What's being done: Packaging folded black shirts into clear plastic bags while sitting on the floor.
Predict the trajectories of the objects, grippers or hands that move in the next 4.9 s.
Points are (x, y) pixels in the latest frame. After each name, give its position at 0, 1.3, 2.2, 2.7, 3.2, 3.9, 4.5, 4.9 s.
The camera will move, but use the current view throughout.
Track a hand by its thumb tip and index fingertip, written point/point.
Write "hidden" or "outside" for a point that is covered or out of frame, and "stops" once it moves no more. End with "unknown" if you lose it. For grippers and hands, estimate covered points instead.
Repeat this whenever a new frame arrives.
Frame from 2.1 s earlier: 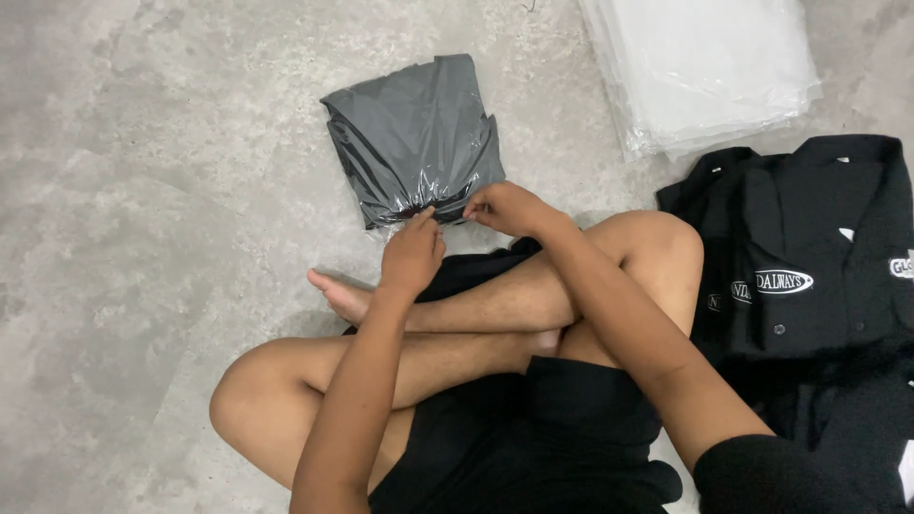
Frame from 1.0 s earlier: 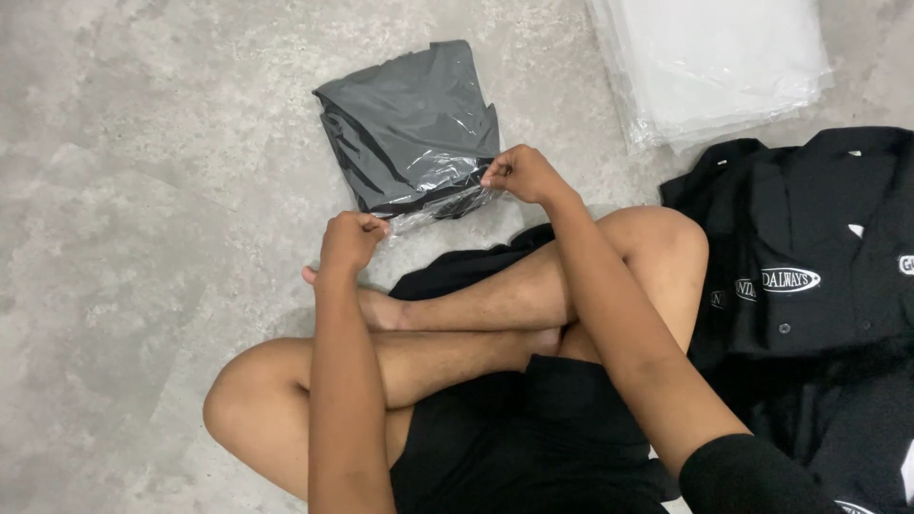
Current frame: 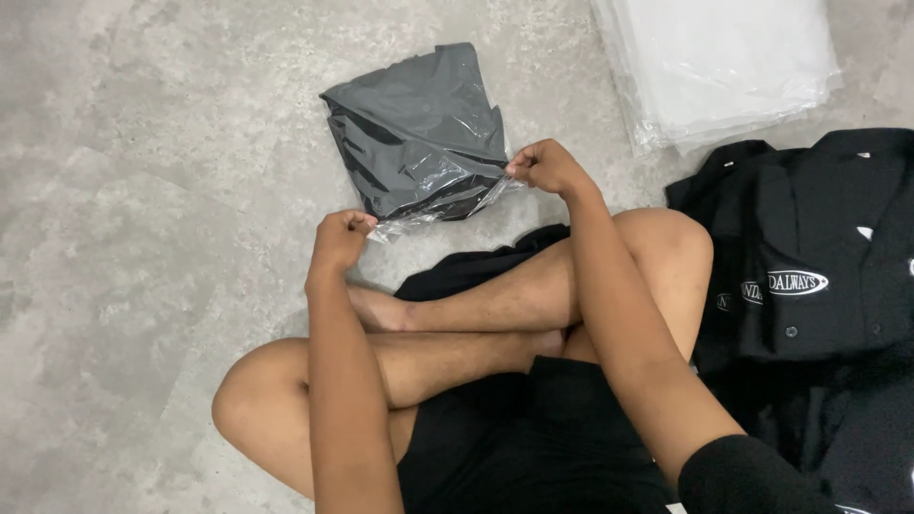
left hand: (371, 222)/(375, 222) (444, 230)/(435, 197) (425, 226)/(422, 205) (420, 226)/(418, 209) (403, 223)/(402, 213) (367, 224)/(363, 222) (372, 219)/(361, 219) (360, 220)/(358, 218)
right hand: (509, 174)/(509, 172) (473, 205)/(465, 193) (494, 189)/(484, 181) (492, 191)/(484, 188) (493, 184)/(486, 183) (515, 159)/(513, 151) (492, 175)/(505, 162) (500, 170)/(506, 164)

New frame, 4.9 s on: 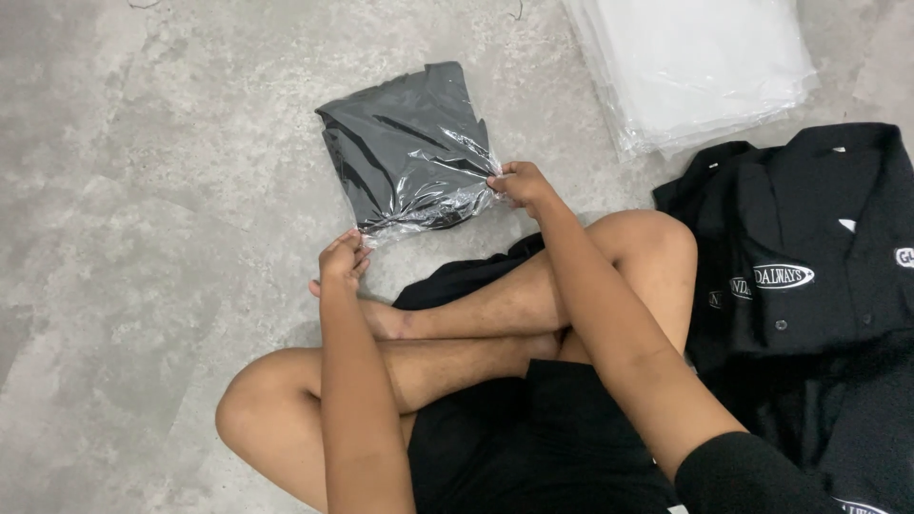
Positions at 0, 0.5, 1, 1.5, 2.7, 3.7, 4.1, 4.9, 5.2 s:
black shirt in clear plastic bag: (407, 150) (408, 149) (408, 147) (412, 149) (429, 142) (441, 192) (436, 154) (434, 177) (395, 183)
left hand: (357, 233)/(355, 232) (351, 231)/(356, 226) (344, 222)/(353, 233) (411, 240)/(368, 218) (415, 166)/(414, 169) (366, 202)/(367, 209) (357, 212)/(352, 217) (399, 218)/(383, 214) (349, 211)/(339, 199)
right hand: (491, 180)/(497, 174) (493, 181)/(493, 177) (490, 170)/(496, 174) (480, 180)/(489, 176) (511, 130)/(501, 141) (493, 155)/(517, 161) (469, 218)/(480, 232) (482, 188)/(492, 182) (463, 190)/(464, 167)

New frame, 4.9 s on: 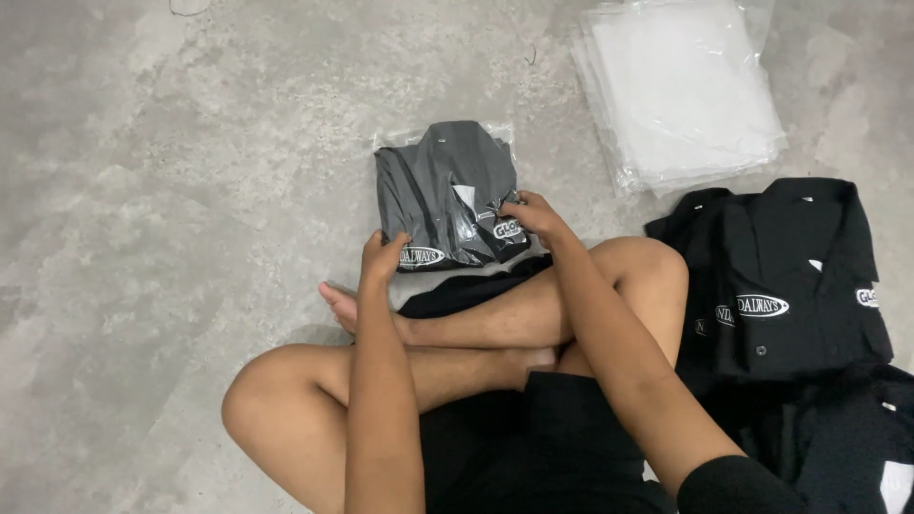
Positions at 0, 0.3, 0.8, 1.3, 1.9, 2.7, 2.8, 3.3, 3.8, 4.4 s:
black shirt in clear plastic bag: (448, 197) (411, 200) (12, 418) (248, 254) (409, 217) (386, 259) (92, 500) stops
folded black shirt with white logos: (864, 460) (864, 460) (864, 460) (864, 460) (864, 460) (864, 460) (864, 460) (864, 460) outside outside
left hand: (410, 234)/(392, 230) (370, 221)/(359, 210) (68, 501)/(37, 501) (295, 328)/(284, 324) (410, 300)/(392, 292) (363, 342)/(341, 325) (305, 378)/(295, 365) (668, 389)/(668, 376) outside outside
right hand: (491, 212)/(499, 208) (475, 211)/(476, 191) (160, 319)/(128, 291) (348, 258)/(364, 206) (490, 263)/(509, 218) (582, 282)/(582, 268) (605, 320)/(599, 313) outside outside outside

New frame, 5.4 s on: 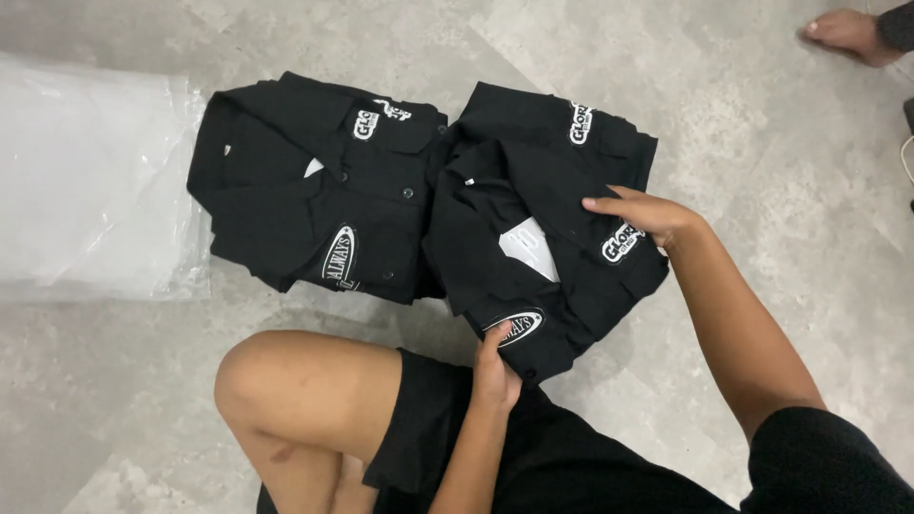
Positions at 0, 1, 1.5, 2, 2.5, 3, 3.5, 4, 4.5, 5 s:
folded black shirt with white logos: (543, 264) outside outside stops
left hand: (507, 321)/(506, 307) outside outside (103, 480)/(83, 475) (89, 279)/(69, 265) (79, 430)/(75, 435) outside outside outside outside
right hand: (585, 204)/(576, 196) (157, 456)/(145, 437) (178, 448)/(170, 422) (3, 360)/outside (79, 244)/(95, 236) outside/(33, 343) outside outside (171, 503)/outside (151, 455)/(156, 444)

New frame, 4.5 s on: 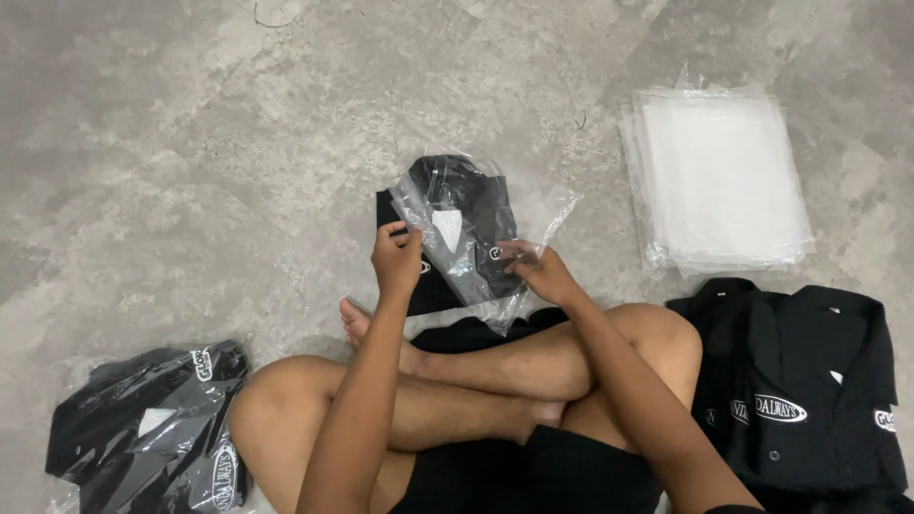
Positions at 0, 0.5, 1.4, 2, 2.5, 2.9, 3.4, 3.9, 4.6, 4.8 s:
clear plastic bag: (478, 240) (458, 218) (469, 195) (470, 189) (457, 194) (469, 194) (477, 192) (482, 194) (489, 201) (481, 201)
left hand: (419, 231)/(405, 225) (366, 252)/(369, 255) (471, 293)/(447, 289) (426, 283)/(406, 279) (429, 289)/(415, 283) (438, 294)/(421, 287) (454, 273)/(445, 271) (459, 266)/(456, 270) (447, 264)/(453, 264) (430, 262)/(441, 259)
right hand: (521, 271)/(498, 243) (537, 245)/(533, 243) (530, 236)/(538, 229) (575, 207)/(569, 210) (571, 212)/(567, 215) (584, 214)/(578, 216) (530, 244)/(530, 254) (484, 282)/(486, 288) (479, 316)/(475, 314) (481, 324)/(477, 321)

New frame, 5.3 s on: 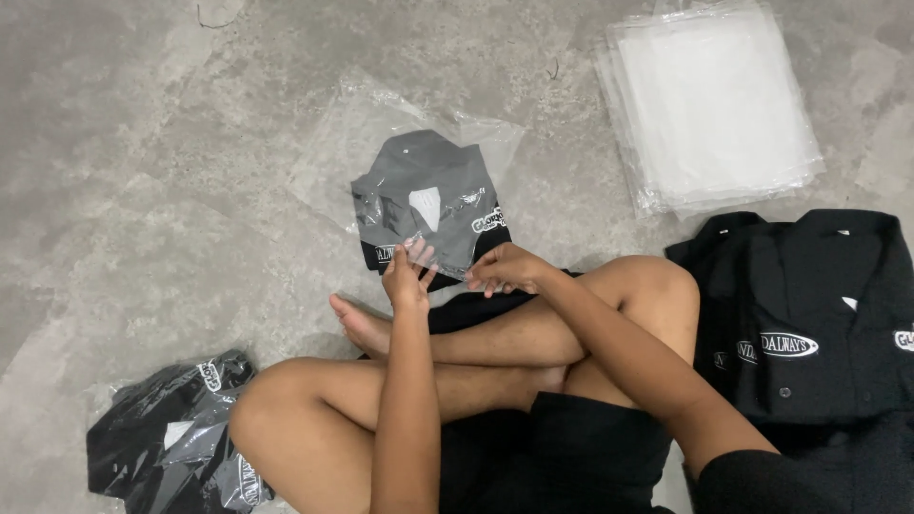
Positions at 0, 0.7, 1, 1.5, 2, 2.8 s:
clear plastic bag: (410, 177) (422, 191) (431, 190) (445, 189) (432, 223) (459, 209)
left hand: (397, 248)/(409, 241) (398, 249)/(411, 242) (398, 249)/(412, 242) (431, 257)/(443, 260) (377, 234)/(368, 213) (403, 238)/(382, 212)
right hand: (471, 278)/(469, 278) (469, 270)/(470, 266) (470, 279)/(470, 273) (514, 183)/(529, 186) (505, 211)/(500, 199) (457, 225)/(456, 194)

